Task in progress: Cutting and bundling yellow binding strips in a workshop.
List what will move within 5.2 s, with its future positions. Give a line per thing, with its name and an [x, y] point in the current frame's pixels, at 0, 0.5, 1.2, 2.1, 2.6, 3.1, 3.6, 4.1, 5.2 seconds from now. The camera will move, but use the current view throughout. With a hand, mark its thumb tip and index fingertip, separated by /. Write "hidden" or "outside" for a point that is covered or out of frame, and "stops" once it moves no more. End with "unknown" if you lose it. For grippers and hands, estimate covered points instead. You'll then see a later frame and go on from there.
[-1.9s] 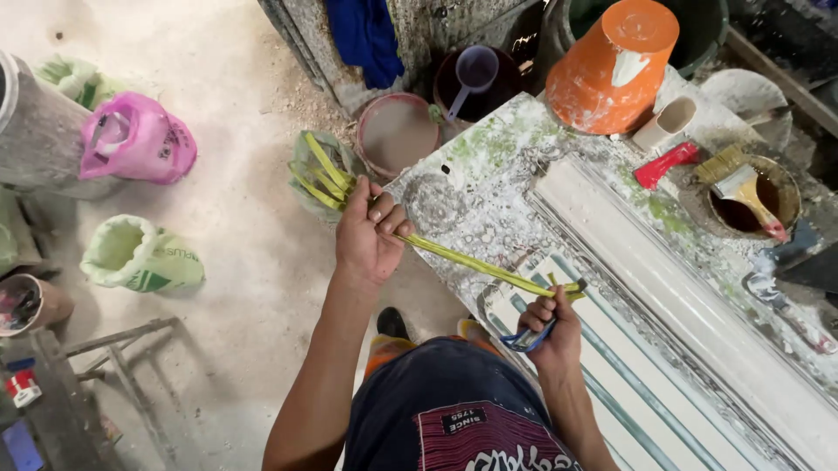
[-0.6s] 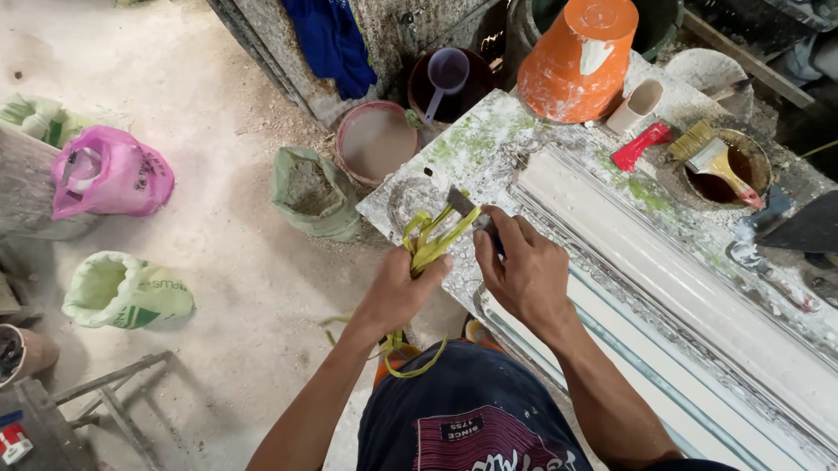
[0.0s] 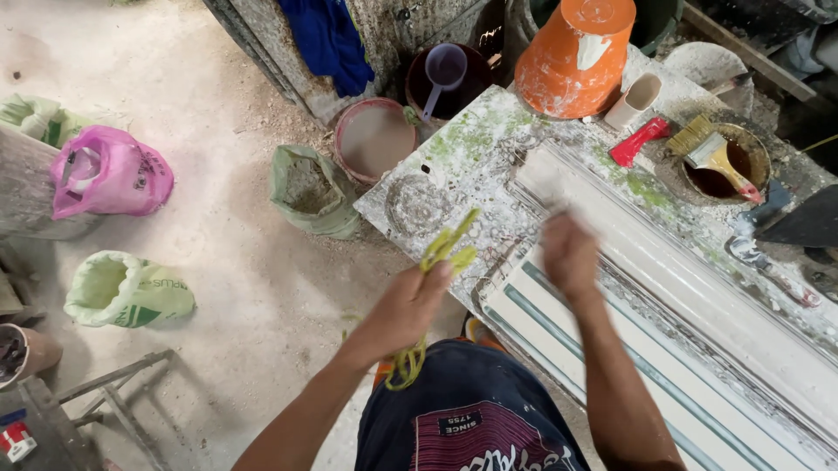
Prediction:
bundle of yellow binding strips: [427, 268] [415, 283] [438, 277] [354, 315] [366, 285] [382, 282] [418, 305] [400, 303] [418, 300]
blue utility knife: [563, 229] [491, 273] [481, 255] [559, 249] [525, 280] [529, 288] stops
left hand: [445, 264]/[437, 307] [441, 265]/[417, 313] [440, 275]/[434, 304] [379, 310]/[360, 328] [383, 273]/[386, 300] [392, 261]/[415, 293] [315, 286]/[342, 315] [269, 266]/[296, 293] [455, 270]/[441, 279]
right hand: [548, 232]/[543, 226] [487, 284]/[494, 263] [474, 260]/[476, 242] [545, 259]/[554, 251] [514, 282]/[540, 273] [454, 251]/[419, 254] [531, 227]/[515, 234] [540, 238]/[519, 271] [419, 316]/[437, 320]

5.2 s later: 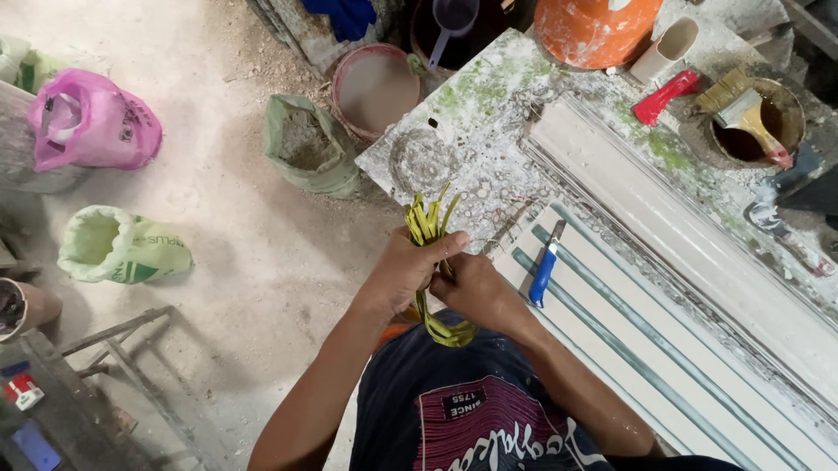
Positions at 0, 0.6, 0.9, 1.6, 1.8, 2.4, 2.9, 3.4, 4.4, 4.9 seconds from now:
bundle of yellow binding strips: [427, 268] [395, 248] [398, 243] [409, 257] [394, 248] [390, 240] [424, 233] [441, 221] [381, 243] [394, 233]
left hand: [468, 238]/[453, 248] [349, 186]/[370, 222] [332, 195]/[357, 216] [333, 220]/[342, 244] [315, 213]/[327, 239] [313, 226]/[330, 258] [342, 246]/[307, 224] [442, 251]/[436, 237] [388, 257]/[385, 268] [392, 252]/[398, 266]
right hand: [428, 284]/[446, 289] [433, 285]/[444, 293] [453, 255]/[471, 265] [477, 262]/[476, 258] [467, 240]/[460, 237] [443, 177]/[454, 212] [463, 158]/[469, 193] [435, 173]/[456, 208] [560, 251]/[591, 255] [553, 271]/[563, 278]

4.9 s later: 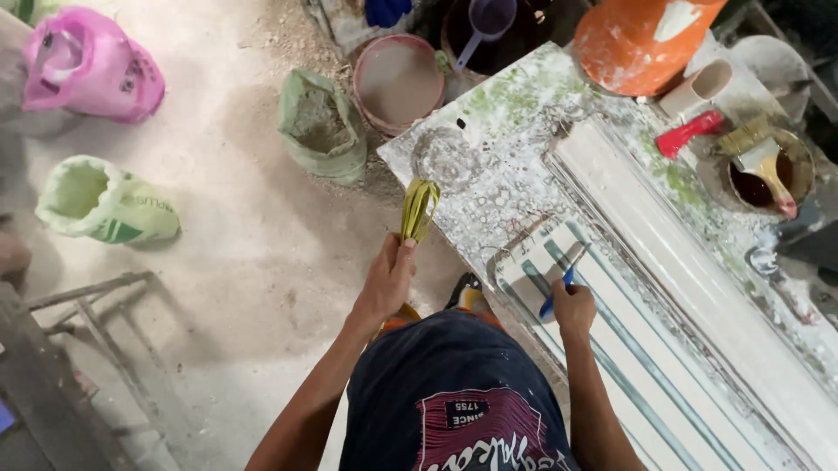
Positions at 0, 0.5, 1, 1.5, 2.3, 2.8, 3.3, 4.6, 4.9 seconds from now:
bundle of yellow binding strips: [414, 222] [432, 231] [445, 237] [448, 237] [454, 242] [454, 239] [417, 223] [452, 233] [454, 236]
blue utility knife: [563, 281] [518, 264] [511, 259] [512, 265] [539, 251] [518, 237] [466, 230] [539, 256] [545, 253]
left hand: [411, 242]/[413, 256] [430, 244]/[423, 252] [444, 253]/[429, 248] [452, 247]/[436, 248] [455, 253]/[439, 253] [457, 253]/[441, 258] [428, 234]/[413, 239] [434, 229]/[441, 256] [446, 238]/[438, 252]
right hand: [556, 282]/[564, 290] [512, 272]/[517, 254] [499, 259]/[513, 246] [498, 261]/[511, 252] [506, 236]/[515, 220] [488, 224]/[492, 212] [428, 210]/[442, 217] [518, 247]/[530, 235] [527, 248]/[542, 241]

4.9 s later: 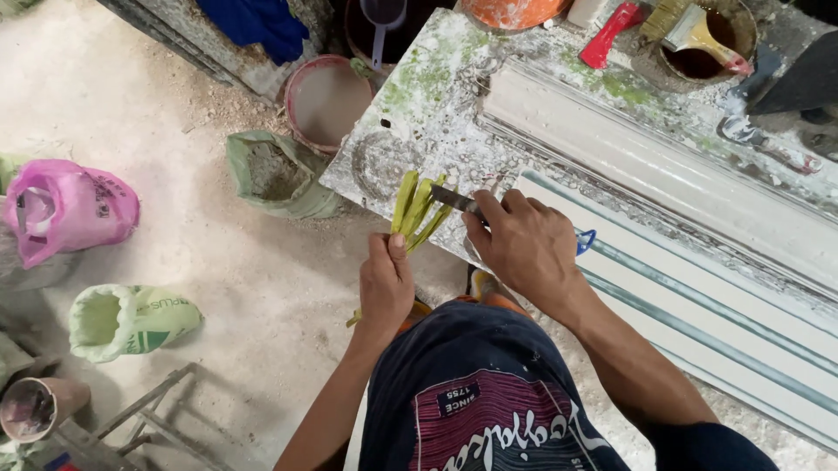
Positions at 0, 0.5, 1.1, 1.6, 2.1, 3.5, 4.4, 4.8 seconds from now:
bundle of yellow binding strips: [406, 229] [409, 228] [434, 232] [437, 243] [427, 225] [415, 248] [733, 291] [615, 261]
blue utility knife: [484, 212] [487, 210] [474, 200] [465, 217] [457, 193] [604, 358] outside outside
left hand: [397, 234]/[399, 249] [396, 237]/[404, 248] [430, 246]/[421, 253] [440, 244]/[433, 251] [433, 223]/[424, 230] [439, 216]/[457, 237] [585, 264]/[592, 263] [516, 286]/[532, 284]
right hand: [470, 214]/[483, 201] [477, 215]/[487, 203] [454, 204]/[467, 196] [455, 219]/[458, 206] [447, 195]/[450, 183] [624, 350]/[618, 339] outside outside

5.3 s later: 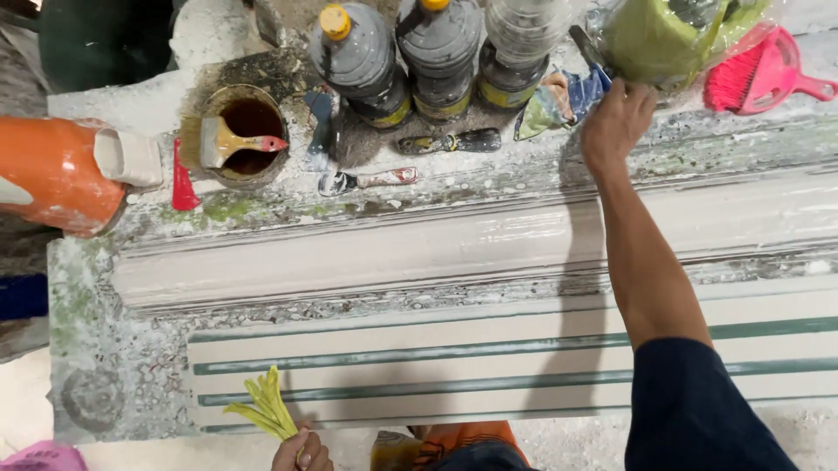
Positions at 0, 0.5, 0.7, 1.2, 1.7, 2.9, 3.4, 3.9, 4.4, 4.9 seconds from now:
bundle of yellow binding strips: [275, 416] [193, 441] [176, 458] outside outside stops
blue utility knife: [594, 60] [608, 125] hidden hidden hidden hidden hidden hidden hidden hidden
single yellow binding strip: hidden hidden hidden [338, 366] [292, 391] [247, 440] [260, 437] [256, 438] [253, 441] [264, 433]
left hand: [303, 433]/[305, 423] [271, 415]/[259, 402] [290, 400]/[281, 379] [287, 392]/[292, 370] [270, 421]/[278, 398] [242, 448]/[246, 425] [226, 461]/[244, 401] [243, 463]/[251, 454] outside/[245, 467] [248, 444]/[258, 439]
right hand: [606, 98]/[608, 89] [479, 323]/[482, 310] [440, 370]/[442, 357] [349, 396]/[360, 386] [284, 402]/[287, 408] [234, 451]/[256, 454] [254, 433]/[271, 431] [239, 441]/[261, 444] [232, 449]/[256, 448] [257, 424]/[304, 400]

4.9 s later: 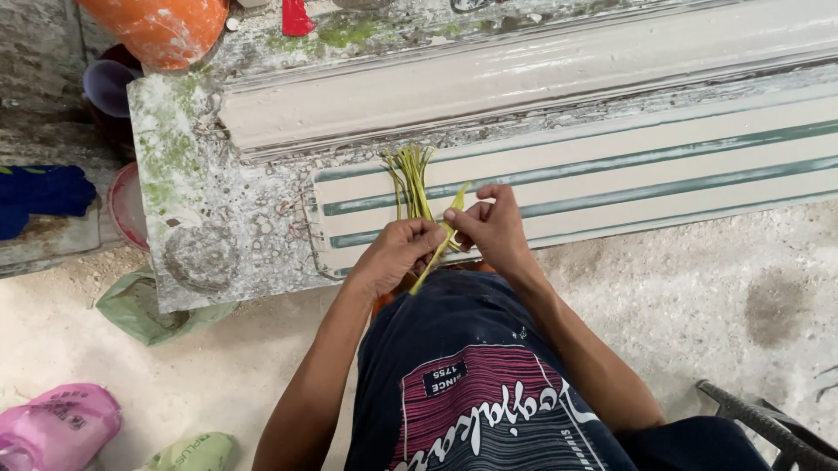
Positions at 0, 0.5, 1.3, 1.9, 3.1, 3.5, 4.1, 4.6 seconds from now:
single yellow binding strip: [446, 233] [427, 218] [441, 209] [450, 216] [446, 224] [455, 206] [465, 220] [454, 222]
left hand: [442, 234]/[441, 239] [430, 211]/[421, 212] [440, 206]/[435, 217] [441, 210]/[437, 217] [436, 220]/[431, 220] [338, 174]/[352, 176] [434, 204]/[437, 191] [441, 210]/[444, 203]
right hand: [451, 213]/[482, 198] [444, 235]/[446, 242] [450, 215]/[451, 213] [448, 211]/[461, 205] [442, 221]/[445, 226] [526, 173]/[520, 181] [469, 205]/[463, 200] [451, 215]/[452, 210]

